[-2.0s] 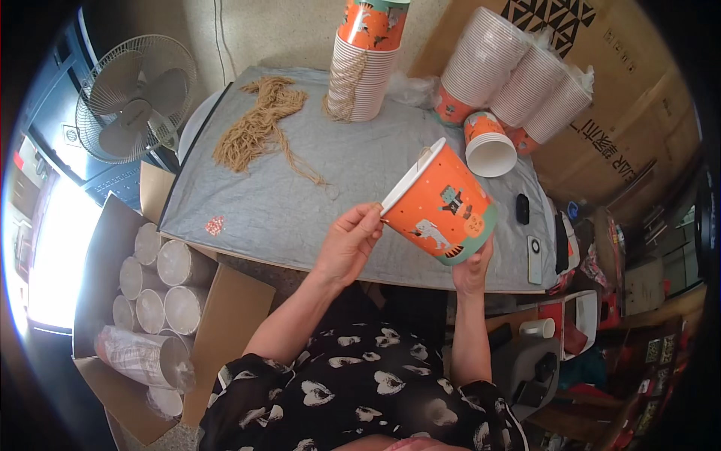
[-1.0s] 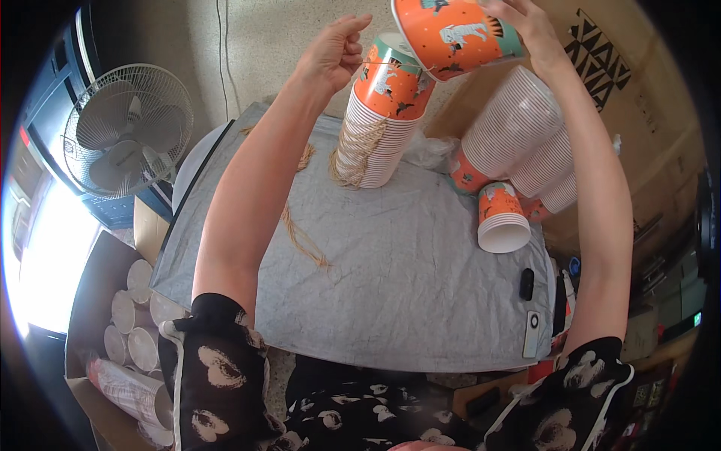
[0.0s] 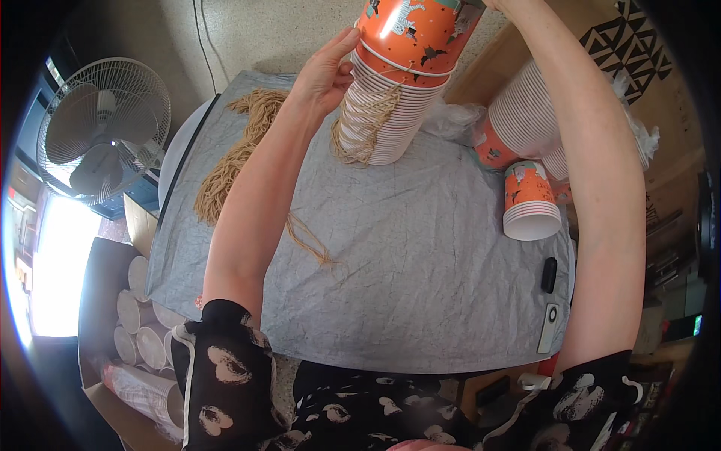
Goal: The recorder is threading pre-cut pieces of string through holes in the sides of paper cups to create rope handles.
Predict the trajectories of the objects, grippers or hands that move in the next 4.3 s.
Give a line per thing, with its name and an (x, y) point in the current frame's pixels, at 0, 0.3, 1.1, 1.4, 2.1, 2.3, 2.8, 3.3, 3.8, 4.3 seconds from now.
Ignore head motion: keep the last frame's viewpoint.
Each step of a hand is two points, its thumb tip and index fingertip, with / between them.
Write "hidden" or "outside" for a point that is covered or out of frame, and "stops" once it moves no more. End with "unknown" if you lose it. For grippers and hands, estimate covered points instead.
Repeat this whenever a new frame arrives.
orange paper cup with string handle: (412, 32) (411, 39) (411, 42) (432, 61) (432, 61) (432, 61) (432, 61) (432, 61) (432, 61) hidden
orange paper cup: hidden hidden hidden hidden hidden hidden hidden hidden (494, 231) (498, 294)
short stack of orange paper cups: (530, 202) (530, 202) (530, 202) (530, 202) (529, 206) (530, 205) (499, 221) (485, 190) (496, 180) (463, 174)
left hand: (357, 32)/(358, 29) (353, 38)/(361, 36) (350, 52)/(361, 55) (328, 154)/(329, 147) (352, 316)/(356, 309) (356, 317)/(359, 311) (364, 319)/(365, 312) (403, 312)/(401, 307) (475, 184)/(474, 174) (400, 239)/(401, 229)
right hand: outside outside outside (517, 159)/(508, 153) (545, 214)/(555, 205) (546, 211)/(552, 206) (515, 226)/(516, 220) (494, 193)/(496, 188) (492, 214)/(494, 203) (539, 254)/(541, 251)

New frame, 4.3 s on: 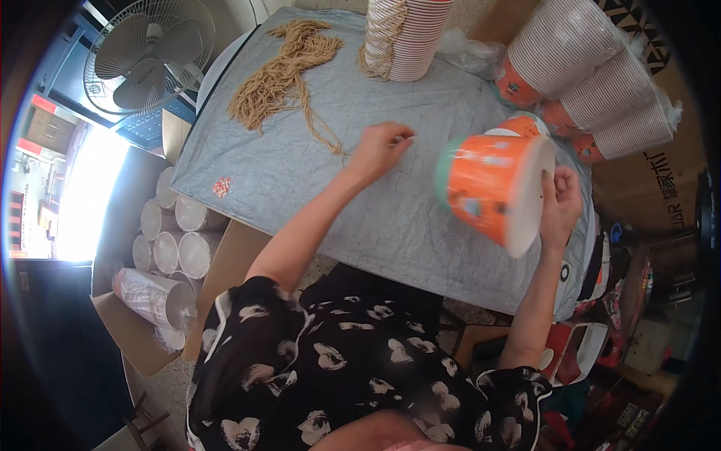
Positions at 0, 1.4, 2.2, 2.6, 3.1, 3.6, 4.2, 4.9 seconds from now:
orange paper cup: (496, 189) (461, 194) (461, 194) (461, 194) (461, 194) (461, 194) (432, 261) (410, 248)
piece of jute string: hidden hidden (425, 278) (420, 240) (408, 260) (432, 269) (476, 271) (417, 279)
left hand: (409, 142)/(411, 134) (340, 217)/(342, 215) (350, 206)/(357, 204) (343, 194)/(350, 191) (392, 253)/(397, 247) (418, 262)/(426, 253) (385, 278)/(395, 274) (404, 220)/(412, 211)
right hand: (546, 173)/(549, 171) (524, 124)/(528, 117) (446, 266)/(440, 268) (500, 276)/(494, 280) (420, 273)/(425, 249) (439, 276)/(437, 271) (479, 279)/(484, 276) (415, 286)/(425, 286)

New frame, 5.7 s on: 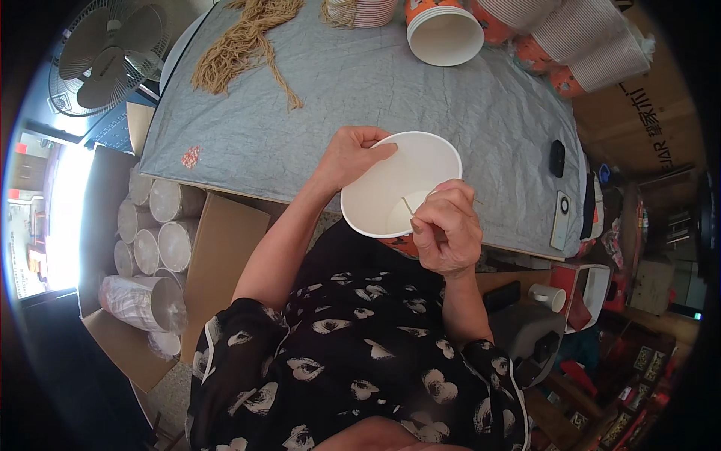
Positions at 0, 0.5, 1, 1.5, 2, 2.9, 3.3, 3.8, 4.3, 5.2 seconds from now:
orange paper cup: (400, 187) (398, 185) (427, 159) (404, 120) (403, 118) (397, 129) (403, 155) (406, 159) (408, 158) (391, 129)
piece of jute string: (409, 209) (405, 206) (468, 167) (423, 148) (415, 183) (429, 176) (407, 198) (406, 200) (404, 204) (407, 178)
left hand: (392, 148)/(395, 149) (390, 146)/(393, 148) (268, 127)/(274, 126) (186, 154)/(181, 149) (401, 198)/(405, 169) (373, 186)/(384, 175) (377, 215)/(389, 206) (380, 218)/(390, 208) (379, 215)/(392, 206) (386, 184)/(397, 174)
right hand: (411, 215)/(421, 213) (407, 213)/(416, 210) (461, 179)/(468, 177) (428, 158)/(433, 155) (434, 190)/(427, 186) (442, 168)/(441, 175) (416, 188)/(418, 196) (414, 194)/(418, 202) (412, 198)/(415, 203) (405, 190)/(403, 192)

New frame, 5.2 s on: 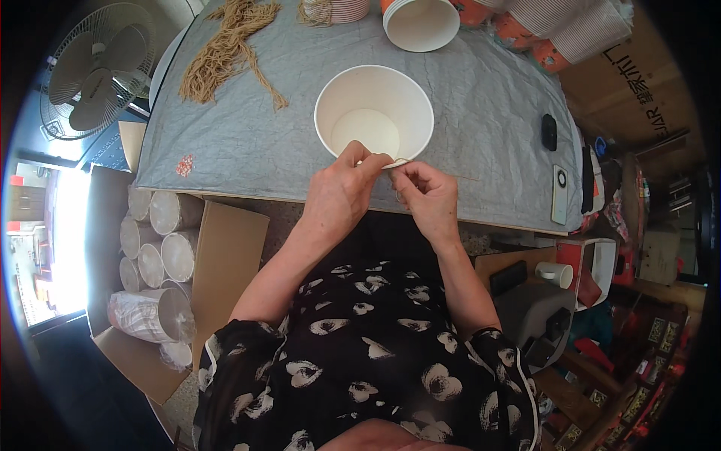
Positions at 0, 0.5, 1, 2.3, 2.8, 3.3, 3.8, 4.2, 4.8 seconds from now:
piece of jute string: (395, 162) (418, 174) (440, 153) (412, 151) (408, 151) (409, 158) (409, 159) (406, 160) (406, 165)
left hand: (375, 170)/(385, 159) (407, 151)/(419, 141) (423, 155)/(426, 165) (393, 154)/(393, 147) (398, 151)/(395, 151) (399, 157)/(402, 151) (401, 164)/(403, 158) (399, 163)/(400, 160) (400, 167)/(395, 166)
right hand: (395, 175)/(394, 177) (429, 188)/(428, 185) (453, 157)/(449, 157) (428, 148)/(421, 152) (405, 167)/(410, 157) (413, 164)/(410, 162) (415, 161)/(410, 160) (412, 159)/(404, 155) (410, 166)/(406, 163)

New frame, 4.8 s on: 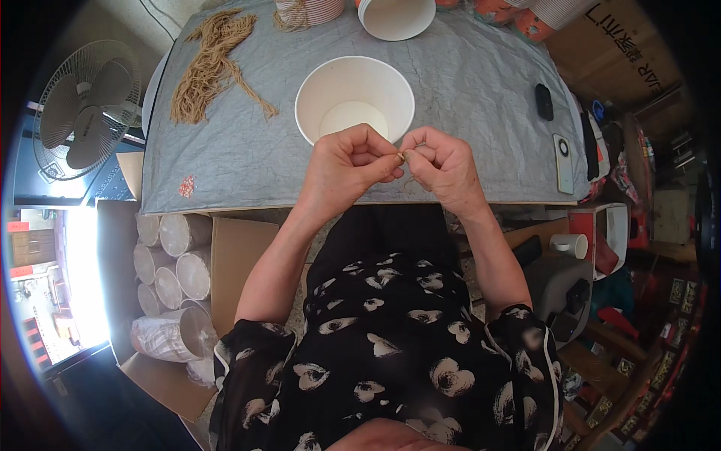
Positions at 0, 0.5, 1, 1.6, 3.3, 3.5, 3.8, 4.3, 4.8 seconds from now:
left hand: (395, 158)/(390, 158) (394, 156)/(390, 156) (392, 151)/(388, 149) (394, 148)/(394, 141) (399, 151)/(406, 154) (395, 152)/(405, 154) (406, 150)/(405, 151) stops
right hand: (405, 155)/(401, 153) (406, 153)/(399, 149) (421, 143)/(413, 149) (412, 142)/(405, 143) (421, 130)/(414, 140) (423, 129)/(416, 139) (422, 131)/(415, 141) (414, 141)/(413, 145) (424, 129)/(415, 136)

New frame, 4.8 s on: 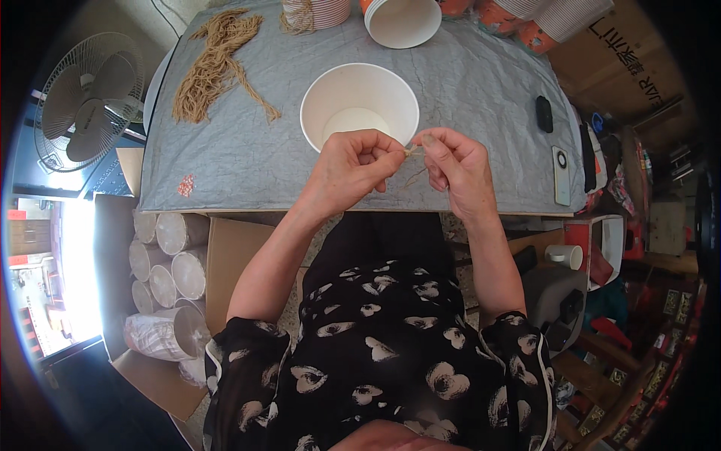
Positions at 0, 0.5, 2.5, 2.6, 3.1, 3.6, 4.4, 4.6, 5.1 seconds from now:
orange paper cup: (359, 107) (359, 107) (359, 107) (359, 107) (359, 107) (359, 107) (390, 110) (382, 103) (362, 128)
piece of jute string: (411, 152) (409, 150) (462, 120) (478, 119) (433, 142) (425, 167) (378, 91) (392, 86) (360, 108)
left hand: (402, 155)/(402, 159) (400, 155)/(404, 157) (453, 176)/(453, 164) (420, 171)/(423, 168) (406, 163)/(404, 158) (413, 173)/(414, 165) (352, 137)/(359, 99) (348, 147)/(347, 126) (315, 187)/(332, 166)
right hand: (427, 139)/(417, 145) (420, 142)/(415, 147) (496, 117)/(481, 121) (504, 111)/(493, 112) (474, 127)/(470, 111) (436, 170)/(432, 169) (392, 91)/(391, 98) (383, 112)/(383, 117) (365, 145)/(371, 152)

